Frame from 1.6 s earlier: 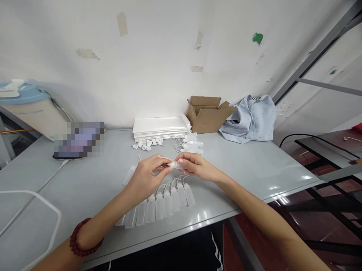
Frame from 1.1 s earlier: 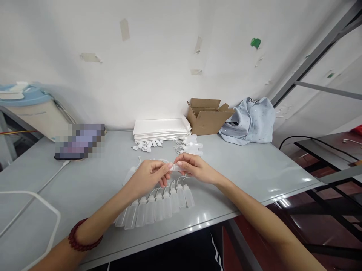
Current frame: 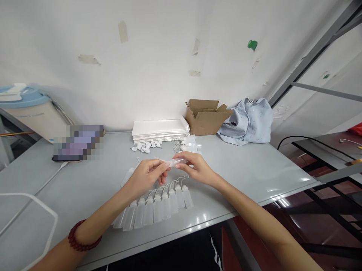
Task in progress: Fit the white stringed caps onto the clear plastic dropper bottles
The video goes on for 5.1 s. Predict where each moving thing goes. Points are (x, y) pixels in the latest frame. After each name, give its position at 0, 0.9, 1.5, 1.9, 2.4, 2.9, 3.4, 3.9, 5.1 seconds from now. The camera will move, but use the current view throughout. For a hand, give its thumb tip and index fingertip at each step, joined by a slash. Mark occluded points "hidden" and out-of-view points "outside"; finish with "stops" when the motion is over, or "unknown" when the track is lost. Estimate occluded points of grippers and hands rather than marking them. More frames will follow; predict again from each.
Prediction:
clear plastic dropper bottle: (177, 163) (177, 163) (176, 167) (177, 169) (191, 142) stops
clear plastic dropper bottle: (187, 197) (187, 197) (187, 197) (187, 197) (187, 197) (187, 197) (187, 197) (188, 198) (177, 169)
small white cap: (170, 163) (169, 165) (171, 169) (171, 169) (185, 141) hidden hidden hidden hidden
small white cap: hidden hidden hidden hidden hidden hidden (147, 152) (147, 152) (168, 163)
left hand: (172, 163)/(168, 178) (171, 166)/(169, 178) (171, 173)/(167, 178) (172, 173)/(167, 177) (151, 158)/(154, 158) (153, 156)/(152, 165) (151, 155)/(148, 168) (152, 154)/(147, 168) (170, 165)/(171, 160)
right hand: (176, 165)/(173, 162) (176, 166)/(171, 162) (177, 164)/(182, 173) (177, 163)/(184, 176) (194, 141)/(190, 143) (194, 145)/(191, 142) (188, 175)/(196, 178) (188, 194)/(203, 196) (180, 176)/(176, 177)

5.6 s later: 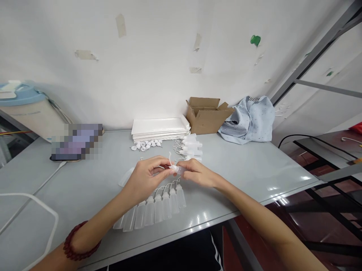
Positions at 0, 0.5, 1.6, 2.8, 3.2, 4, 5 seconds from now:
left hand: (175, 169)/(175, 168) (174, 167)/(172, 169) (175, 170)/(179, 171) (173, 168)/(168, 182) stops
right hand: (182, 175)/(177, 177) (175, 170)/(176, 169) (177, 162)/(179, 177) (179, 159)/(183, 169) (178, 162)/(178, 167) (177, 160)/(192, 169) (179, 164)/(175, 165)

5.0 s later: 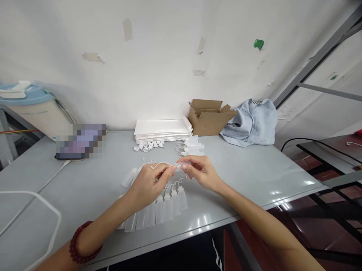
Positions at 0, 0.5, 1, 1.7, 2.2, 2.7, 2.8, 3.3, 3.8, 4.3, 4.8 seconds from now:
clear plastic dropper bottle: (180, 167) (188, 146) (194, 142) hidden hidden hidden hidden hidden hidden hidden hidden
clear plastic dropper bottle: (183, 198) (183, 198) (183, 198) (183, 198) (183, 199) (186, 197) (185, 190) (181, 164) (179, 165) (179, 170) (179, 169)
small white cap: (173, 168) (181, 145) (188, 141) hidden hidden hidden hidden hidden hidden hidden hidden
small white cap: hidden hidden hidden (158, 155) (164, 164) (161, 158) (156, 157) (164, 162) (169, 161) (173, 165) (173, 165)
left hand: (174, 168)/(169, 183) (153, 153)/(155, 152) (150, 151)/(153, 155) (147, 149)/(151, 149) (165, 166)/(169, 164) (164, 160)/(167, 155) (164, 159)/(165, 156) (173, 160)/(165, 162) (174, 162)/(170, 160) (175, 163)/(172, 161) (175, 165)/(173, 163)
right hand: (182, 165)/(177, 166) (189, 148)/(186, 145) (200, 139)/(192, 136) (183, 193)/(201, 196) (184, 196)/(200, 203) (186, 197)/(200, 200) (184, 190)/(196, 194) (177, 171)/(185, 167) (173, 171)/(184, 167) (172, 173)/(180, 171) (174, 172)/(181, 171)

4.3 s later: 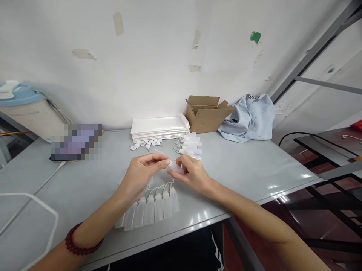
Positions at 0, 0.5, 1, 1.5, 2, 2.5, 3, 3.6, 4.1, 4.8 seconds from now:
left hand: (172, 161)/(169, 159) (172, 163)/(170, 161) (171, 162)/(170, 161) (170, 165)/(172, 165) (172, 168)/(168, 177) (170, 164)/(166, 176) (174, 165)/(170, 180) (172, 166)/(167, 176) (171, 165)/(169, 179) (171, 174)/(167, 180)
right hand: (170, 171)/(178, 169) (172, 170)/(178, 169) (170, 172)/(180, 168) (169, 172)/(177, 172) (171, 171)/(175, 168) (172, 170)/(174, 167) (178, 161)/(176, 168) (177, 163)/(174, 164) (177, 163)/(172, 163) (176, 161)/(184, 171)

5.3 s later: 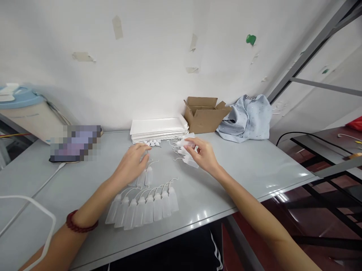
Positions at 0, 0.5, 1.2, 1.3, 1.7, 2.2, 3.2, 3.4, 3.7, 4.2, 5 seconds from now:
clear plastic dropper bottle: (173, 201) (173, 201) (173, 201) (173, 201) (173, 198) (176, 171) (174, 174) (173, 173) (172, 169) (174, 172) (173, 167)
small white cap: hidden hidden (142, 153) (143, 153) (148, 150) (160, 161) (165, 163) stops
left hand: (150, 153)/(152, 149) (150, 151)/(153, 153) (143, 154)/(147, 154) (143, 153)/(146, 153) (152, 154)/(151, 152) (163, 158)/(160, 158) (166, 163)/(167, 162) (168, 163)/(169, 168) (168, 162)/(167, 163) (167, 163)/(167, 164) (166, 162)/(160, 174)
right hand: (184, 146)/(182, 142) (185, 155)/(184, 151) (185, 169)/(183, 171) (180, 182)/(184, 186) (173, 198)/(188, 199) (177, 175)/(183, 177) (175, 175)/(170, 180) (174, 175)/(167, 180) (168, 176)/(168, 172) (172, 169)/(168, 177) (169, 169)/(171, 174)

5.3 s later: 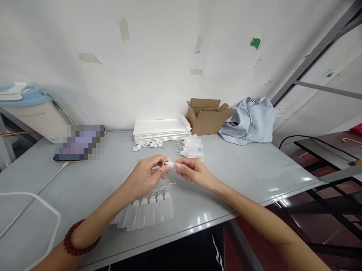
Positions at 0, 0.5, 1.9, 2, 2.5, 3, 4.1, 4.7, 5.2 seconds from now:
clear plastic dropper bottle: (175, 166) (177, 167) (180, 167) (184, 156) (191, 144) (191, 144) hidden hidden hidden
clear plastic dropper bottle: (169, 205) (169, 205) (169, 205) (169, 205) (169, 205) (169, 205) (168, 205) (179, 175) (178, 174)
small white cap: (169, 164) (170, 167) (171, 167) (177, 154) (184, 145) hidden hidden hidden hidden
small white cap: (135, 149) (135, 149) (135, 149) (135, 149) (135, 149) (135, 153) (161, 161) (165, 167) (168, 169)
left hand: (171, 165)/(173, 168) (172, 167)/(168, 178) (171, 169)/(165, 174) (157, 158)/(154, 162) (134, 152)/(137, 148) (137, 153)/(135, 156) (165, 163)/(165, 163) (170, 169)/(170, 169) (171, 169)/(173, 174)
right hand: (175, 165)/(174, 174) (178, 166)/(174, 170) (179, 157)/(183, 165) (185, 150)/(186, 158) (192, 148)/(194, 146) (190, 157)/(194, 155) (167, 204)/(184, 203) (181, 178)/(181, 177) (178, 174)/(174, 179)

